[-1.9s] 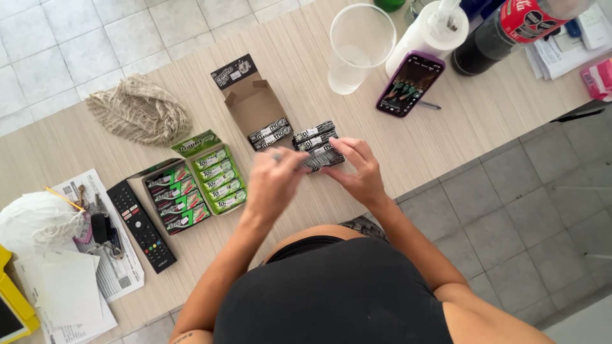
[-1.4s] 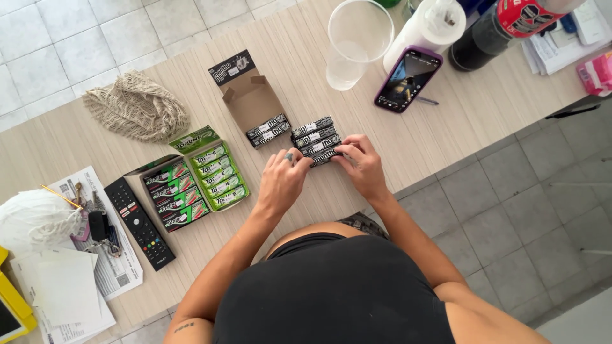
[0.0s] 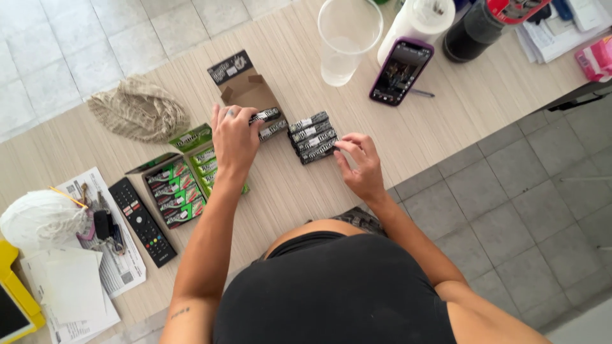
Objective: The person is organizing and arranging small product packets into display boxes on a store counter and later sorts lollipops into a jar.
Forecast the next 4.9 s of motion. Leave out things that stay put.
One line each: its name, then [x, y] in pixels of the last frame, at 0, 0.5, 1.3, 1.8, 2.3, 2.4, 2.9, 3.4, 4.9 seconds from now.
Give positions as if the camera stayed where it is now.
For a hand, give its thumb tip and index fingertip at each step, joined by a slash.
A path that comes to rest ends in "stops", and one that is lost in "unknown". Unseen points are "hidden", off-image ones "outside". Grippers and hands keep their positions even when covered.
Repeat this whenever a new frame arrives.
black Menthoplus candy pack: [263, 116] [303, 133] [306, 126] [306, 126] [306, 126] [306, 126] [306, 126] hidden [282, 115]
black Menthoplus candy pack: [273, 129] [271, 129] [268, 128] [273, 116] [290, 157] [292, 162] [297, 182] [253, 107] [260, 134]
left hand: [264, 123]/[256, 112] [302, 141]/[298, 130] [256, 137]/[258, 125] [258, 123]/[261, 113] [284, 162]/[274, 156] [286, 169]/[276, 162] [253, 142]/[256, 134] [245, 138]/[242, 140] [249, 141]/[252, 139]
right hand: [335, 151]/[334, 144] [309, 143]/[307, 130] [330, 134]/[332, 121] [323, 137]/[322, 128] [306, 156]/[306, 140] [306, 162]/[304, 149] [308, 187]/[308, 176] [267, 113]/[264, 101] [289, 121]/[286, 113]

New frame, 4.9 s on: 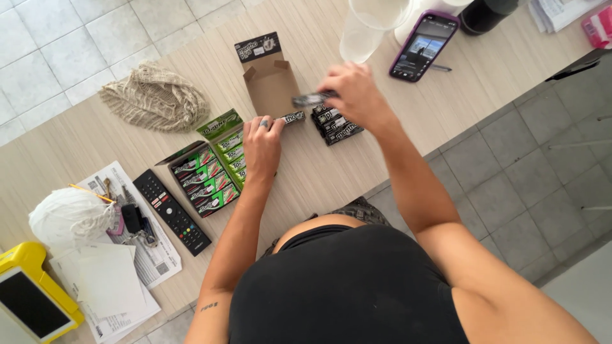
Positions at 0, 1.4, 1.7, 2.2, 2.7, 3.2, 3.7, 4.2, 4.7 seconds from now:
black Menthoplus candy pack: [314, 98] [283, 114] stops
black Menthoplus candy pack: hidden [330, 100] [286, 89] [279, 102] stops
black Menthoplus candy pack: hidden [334, 112] [333, 113] [331, 113] [329, 114] [331, 112] [326, 107] [275, 90] [271, 98]
left hand: [278, 126]/[281, 125] [281, 122]/[286, 119] [282, 123]/[287, 117] [283, 121]/[288, 116] [282, 122]/[286, 107] stops
right hand: [319, 104]/[315, 96] [340, 104]/[335, 93] [296, 93]/[292, 82] [307, 98]/[290, 95] [343, 127]/[333, 111] [337, 121]/[331, 104] [331, 114]/[328, 103] [277, 94]/[271, 85] [312, 84]/[308, 87]

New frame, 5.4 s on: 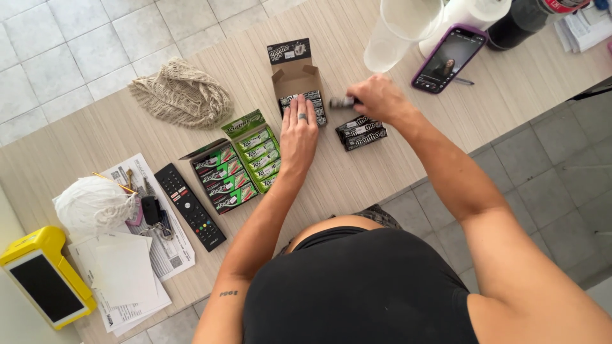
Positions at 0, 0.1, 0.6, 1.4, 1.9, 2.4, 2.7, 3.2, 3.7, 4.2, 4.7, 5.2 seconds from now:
black Menthoplus candy pack: [366, 138] [366, 138] [366, 138] [366, 138] [366, 138] [366, 138] [366, 138] [357, 135] [306, 135] stops
black Menthoplus candy pack: [345, 102] [342, 82] [295, 91] [294, 99] stops
black Menthoplus candy pack: [361, 129] [361, 129] [361, 129] [358, 128] [354, 117] [290, 80] [291, 95] stops
left hand: [305, 122]/[309, 102] [305, 122]/[309, 103] [306, 122]/[309, 105] [305, 156]/[310, 155] [325, 171]/[324, 173] [295, 148]/[304, 132] [299, 147]/[306, 134] [294, 150]/[302, 146] [290, 149]/[282, 127] [296, 148]/[296, 137] [299, 149]/[302, 133] [295, 167]/[301, 160]
right hand: [355, 107]/[352, 96] [350, 92]/[351, 82] [313, 86]/[300, 91] [367, 148]/[361, 125] [361, 128]/[358, 112] [302, 80]/[293, 74] [332, 79]/[302, 70] [362, 139]/[355, 131] [307, 140]/[301, 132] [331, 136]/[317, 125] [362, 139]/[354, 118] [358, 124]/[356, 112]

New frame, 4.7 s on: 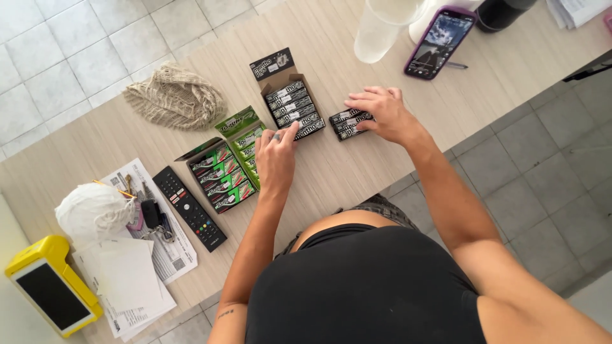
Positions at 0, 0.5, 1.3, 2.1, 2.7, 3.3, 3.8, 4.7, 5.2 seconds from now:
black Menthoplus cardboard display box: [291, 104] [291, 104] [291, 104] [291, 104] [291, 104] [291, 104] [291, 104] [277, 97] [146, 96]
pair of black Menthoplus candy packs: [348, 118] [353, 116] [296, 118] [295, 110] [300, 110] [297, 115] [297, 115] hidden hidden
black Menthoplus candy pack: [353, 132] [353, 132] [353, 132] [353, 132] [353, 132] [333, 106] [287, 104] hidden hidden
left hand: [294, 142]/[297, 126] [291, 160]/[296, 152] [292, 155]/[289, 133] [293, 141]/[272, 117] [298, 141]/[293, 116] [298, 176]/[300, 168] [255, 199]/[262, 196] [198, 165]/[201, 162] [143, 132]/[110, 112]
right hand: [358, 128]/[348, 108] [353, 113]/[351, 102] [309, 107]/[305, 109] [304, 107]/[300, 98] [316, 114]/[312, 103] [343, 107]/[339, 98] [311, 95]/[297, 99] [274, 123]/[282, 43] [156, 132]/[88, 59]

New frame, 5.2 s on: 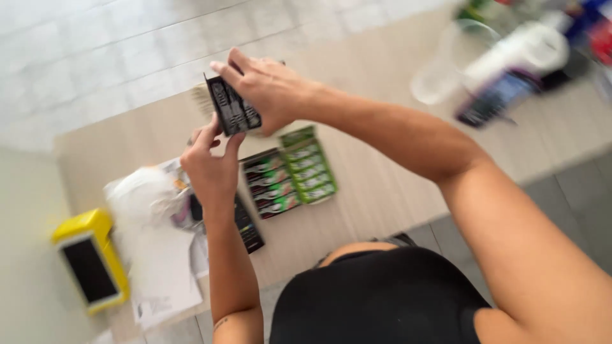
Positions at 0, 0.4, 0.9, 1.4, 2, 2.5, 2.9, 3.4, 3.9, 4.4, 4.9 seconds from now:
black Menthoplus cardboard display box: [239, 101] [88, 154] [78, 164] [84, 159] stops
black and green gum display box: [271, 184] [271, 184] [271, 184] [271, 184] [275, 182] [313, 224] [305, 235] [274, 234] [260, 229] [122, 118] [126, 133]
left hand: [240, 134]/[218, 112] [82, 180]/[15, 174] [74, 189]/[40, 194] [192, 176]/[175, 168] [252, 157]/[250, 155] [285, 236]/[284, 234] [280, 260]/[281, 255] [245, 268]/[246, 261] [231, 265]/[228, 273] [111, 147]/[99, 164] [118, 157]/[124, 162]
right hand: [247, 136]/[213, 63] [102, 145]/[38, 164] [78, 163]/[38, 173] [330, 123]/[331, 102] [329, 207]/[328, 202] [347, 236]/[343, 226] [339, 227]/[336, 205] [311, 232]/[307, 215] [293, 212]/[285, 197] [132, 78]/[131, 82] [107, 114]/[106, 116]

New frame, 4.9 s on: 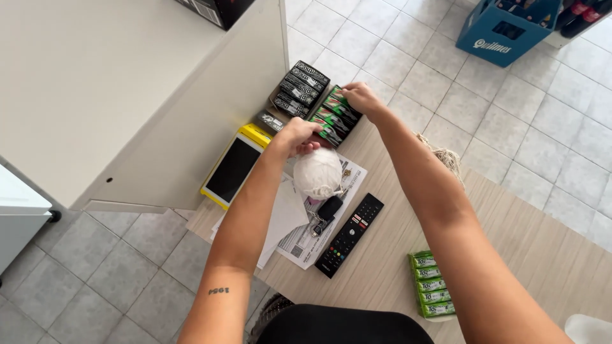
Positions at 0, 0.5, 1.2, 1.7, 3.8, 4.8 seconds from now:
lime green candy display box: [433, 286] [433, 286] [413, 261] [370, 152] [361, 140] [361, 140]
clear lollipop jar with black lid: hidden hidden hidden hidden [8, 148] outside
left hand: [321, 128]/[315, 131] [343, 132]/[345, 128] [393, 236]/[383, 235] [378, 189]/[363, 165] [84, 189]/outside outside
right hand: [338, 92]/[334, 91] [437, 176]/[435, 156] [428, 291]/[440, 277] [407, 142]/[392, 128] [412, 331]/[411, 327] outside

